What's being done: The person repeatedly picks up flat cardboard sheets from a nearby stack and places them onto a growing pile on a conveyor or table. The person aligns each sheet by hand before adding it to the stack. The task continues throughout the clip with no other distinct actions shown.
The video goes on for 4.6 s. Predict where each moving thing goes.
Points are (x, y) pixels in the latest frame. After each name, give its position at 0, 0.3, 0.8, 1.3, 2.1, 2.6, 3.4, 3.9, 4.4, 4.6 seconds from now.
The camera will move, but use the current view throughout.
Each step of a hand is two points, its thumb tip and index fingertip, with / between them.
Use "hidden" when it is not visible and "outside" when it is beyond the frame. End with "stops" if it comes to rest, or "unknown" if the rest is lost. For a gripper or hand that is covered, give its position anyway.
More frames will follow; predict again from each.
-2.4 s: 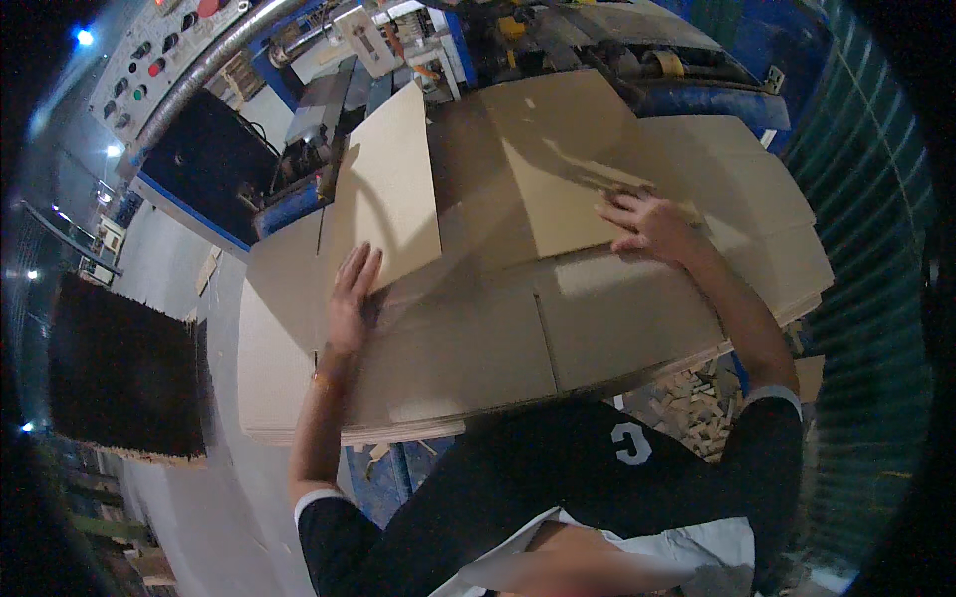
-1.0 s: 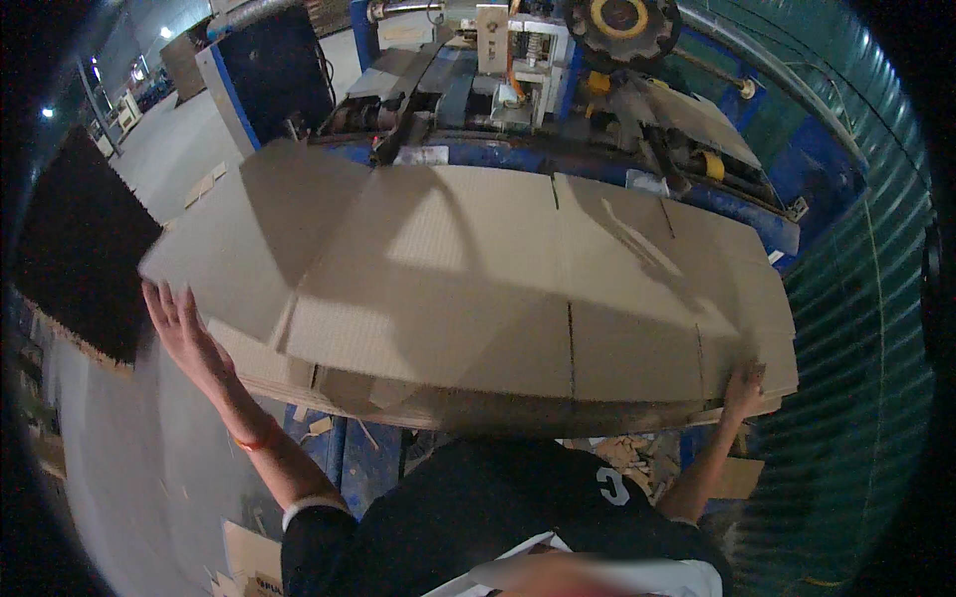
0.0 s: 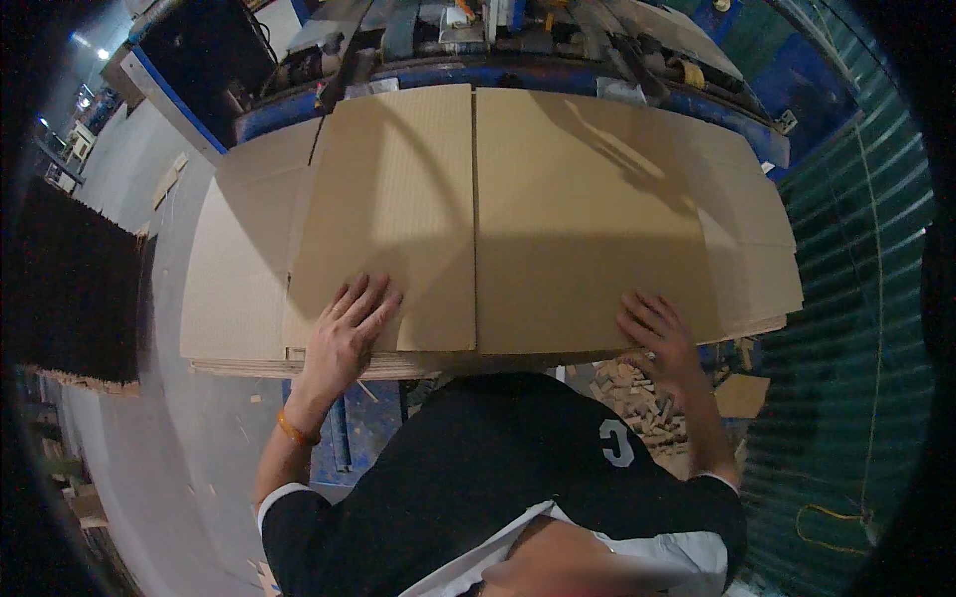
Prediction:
brown slotted cardboard sheet: (500, 221) (494, 163) (479, 81) hidden hidden hidden hidden hidden hidden hidden
brown slotted cardboard sheet: hidden (499, 302) (499, 302) (473, 217) (491, 236) (490, 211) (496, 205) (499, 198) (506, 181) (509, 166)
left hand: (373, 330)/(397, 292) (370, 265)/(391, 222) (375, 140)/(358, 98) (245, 315)/(210, 328) (286, 334)/(282, 311) (364, 325)/(389, 285) (317, 203)/(305, 182) (387, 337)/(358, 256) (375, 286)/(366, 242) (365, 279)/(357, 235)
right hand: (629, 350)/(622, 320) (618, 269)/(616, 222) (609, 160)/(608, 132) (742, 297)/(759, 292) (671, 347)/(668, 327) (643, 334)/(636, 293) (678, 181)/(682, 191) (647, 326)/(658, 260) (653, 294)/(660, 231) (653, 288)/(664, 227)

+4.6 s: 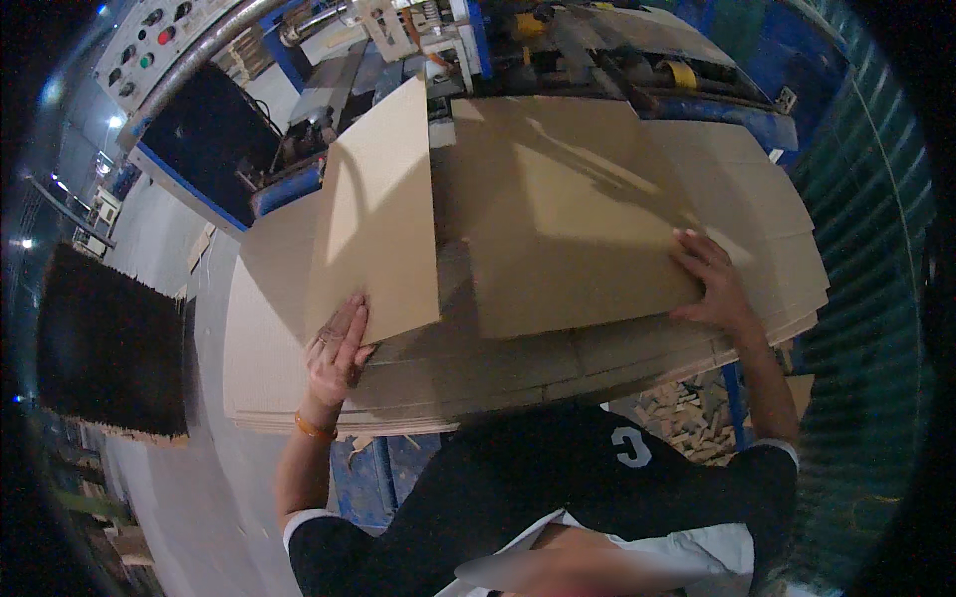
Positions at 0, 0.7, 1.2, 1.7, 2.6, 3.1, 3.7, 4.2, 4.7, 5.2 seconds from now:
brown slotted cardboard sheet: (500, 221) (496, 154) (482, 162) (484, 169) hidden hidden hidden hidden hidden hidden
brown slotted cardboard sheet: (508, 358) (508, 358) (508, 358) (508, 358) (521, 272) (493, 277) (495, 310) (511, 280) (493, 175) (485, 80)
left hand: (380, 346)/(366, 307) (373, 250)/(380, 217) (347, 272)/(356, 238) (370, 263)/(376, 231) (260, 383)/(242, 392) (212, 365)/(184, 363) (245, 383)/(243, 373) (397, 385)/(417, 354) (388, 264)/(388, 219) (326, 281)/(300, 256)
right hand: (668, 315)/(671, 250) (627, 205)/(634, 175) (634, 221)/(640, 190) (641, 224)/(647, 192) (764, 302)/(786, 295) (783, 264)/(801, 261) (823, 317)/(840, 300) (654, 379)/(639, 355) (613, 245)/(606, 201) (695, 254)/(698, 223)

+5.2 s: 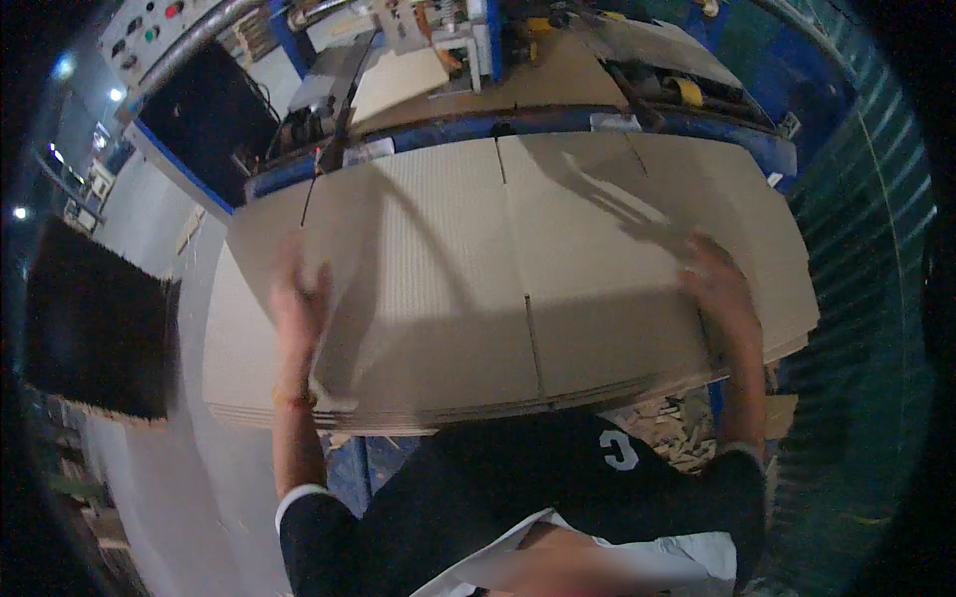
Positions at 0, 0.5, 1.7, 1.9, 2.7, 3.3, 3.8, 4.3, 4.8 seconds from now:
brown slotted cardboard sheet: (500, 269) (475, 277) (497, 294) (497, 286) (511, 260) (504, 257) (496, 220) (478, 125) hidden
brown slotted cardboard sheet: hidden hidden hidden hidden hidden hidden (503, 365) (503, 365) (473, 274)
left hand: (316, 275)/(291, 248) (242, 366)/(209, 374) (329, 408)/(327, 378) (386, 411)/(412, 383) (344, 249)/(320, 229) (345, 268)/(307, 233) (399, 345)/(386, 282) (399, 214)/(369, 170) (267, 367)/(232, 384)
right hand: (689, 273)/(694, 242) (773, 313)/(790, 306) (636, 412)/(623, 399) (605, 404)/(585, 391) (714, 220)/(707, 226) (690, 233)/(699, 209) (645, 326)/(642, 265) (640, 229)/(639, 195) (763, 324)/(779, 326)

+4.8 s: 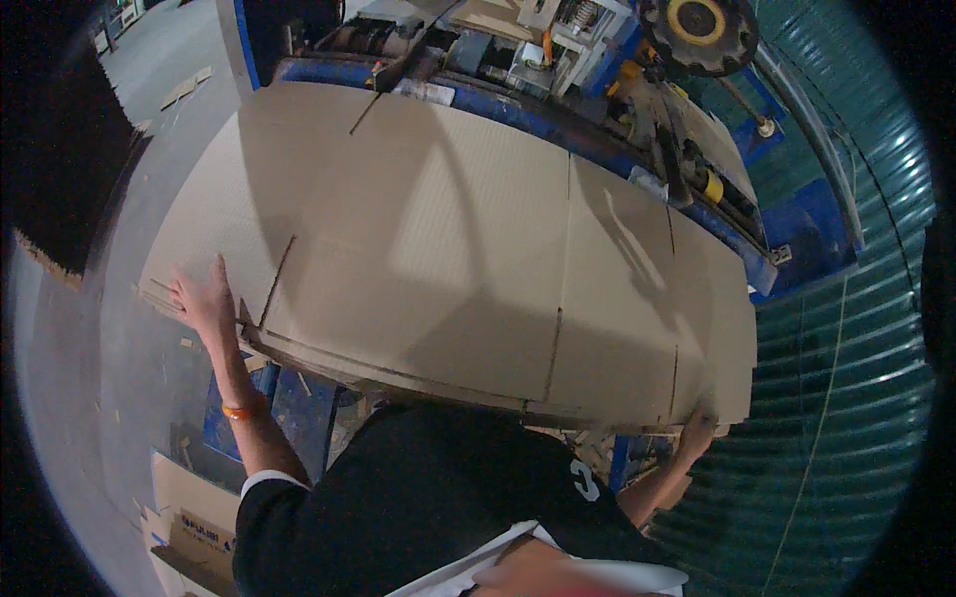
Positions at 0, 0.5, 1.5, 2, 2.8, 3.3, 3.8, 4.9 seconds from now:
brown slotted cardboard sheet: (485, 254) (496, 264) (518, 225) (539, 134) hidden hidden hidden hidden
brown slotted cardboard sheet: hidden (467, 371) (467, 371) (467, 371) (478, 259) (506, 243) (497, 279) (540, 168)
left hand: (219, 261)/(173, 266) (139, 215)/(133, 203) (358, 284)/(397, 247) (429, 140)/(449, 97) (200, 241)/(163, 242) (139, 186)/(119, 178) (216, 270)/(207, 250) (400, 196)/(432, 163)
right hand: (698, 403)/(708, 410) (731, 392)/(740, 391) (612, 371)/(614, 345) (623, 249)/(629, 228) (693, 389)/(712, 393) (740, 389)/(744, 392) (609, 435)/(610, 418) (609, 282)/(615, 249)

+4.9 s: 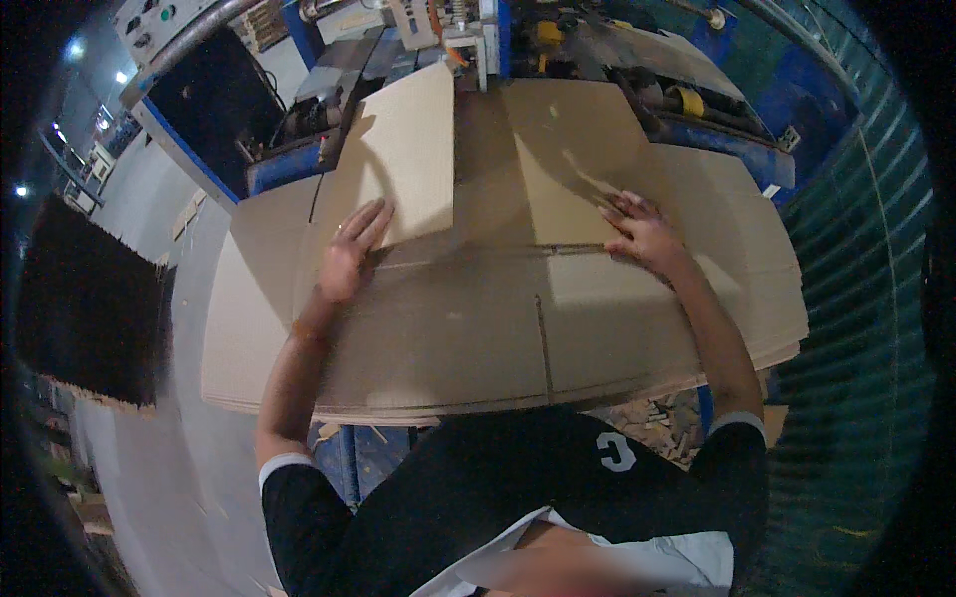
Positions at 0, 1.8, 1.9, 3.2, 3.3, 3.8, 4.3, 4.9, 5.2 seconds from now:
brown slotted cardboard sheet: (505, 296) (517, 285) (515, 284) (491, 249) (490, 248) (494, 242) (489, 156) hidden hidden
brown slotted cardboard sheet: hidden hidden hidden hidden hidden (496, 383) (496, 383) (538, 281) (542, 273)
left hand: (380, 247)/(391, 209) (360, 393)/(384, 364) (367, 393)/(396, 364) (335, 244)/(317, 225) (335, 244)/(311, 218) (388, 363)/(374, 296) (372, 215)/(380, 180) (242, 378)/(219, 367) (188, 357)/(176, 363)
right hand: (611, 245)/(606, 210) (645, 401)/(627, 383) (645, 399)/(626, 381) (688, 214)/(695, 221) (679, 216)/(685, 216) (640, 365)/(634, 292) (617, 227)/(622, 197) (743, 335)/(763, 330) (787, 319)/(796, 314)

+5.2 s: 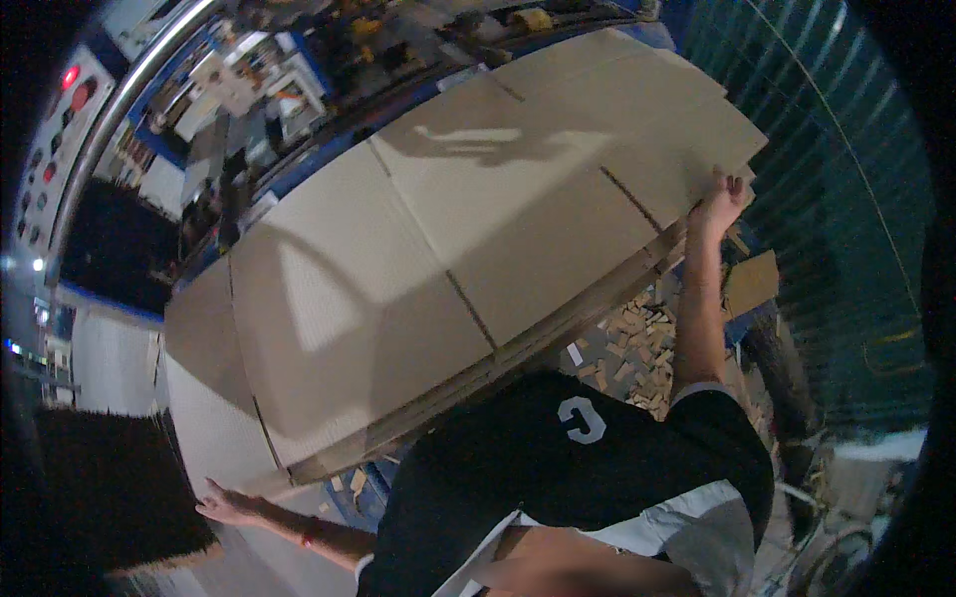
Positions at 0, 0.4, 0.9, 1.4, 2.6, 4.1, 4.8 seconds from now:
brown slotted cardboard sheet: (426, 254) (409, 291) (395, 273) (410, 255) (367, 209) hidden hidden
brown slotted cardboard sheet: hidden hidden hidden hidden (440, 327) (381, 280) (408, 279)
left hand: (206, 480)/(200, 491) (251, 473)/(242, 465) (357, 416)/(362, 378) (270, 335)/(241, 318) (315, 344)/(301, 299) (192, 486)/(187, 478) (359, 429)/(363, 395)
right hand: (721, 170)/(727, 162) (703, 241)/(701, 224) (577, 312)/(550, 301) (580, 113)/(576, 123) (559, 229)/(533, 172) (714, 163)/(730, 157) (595, 311)/(564, 305)

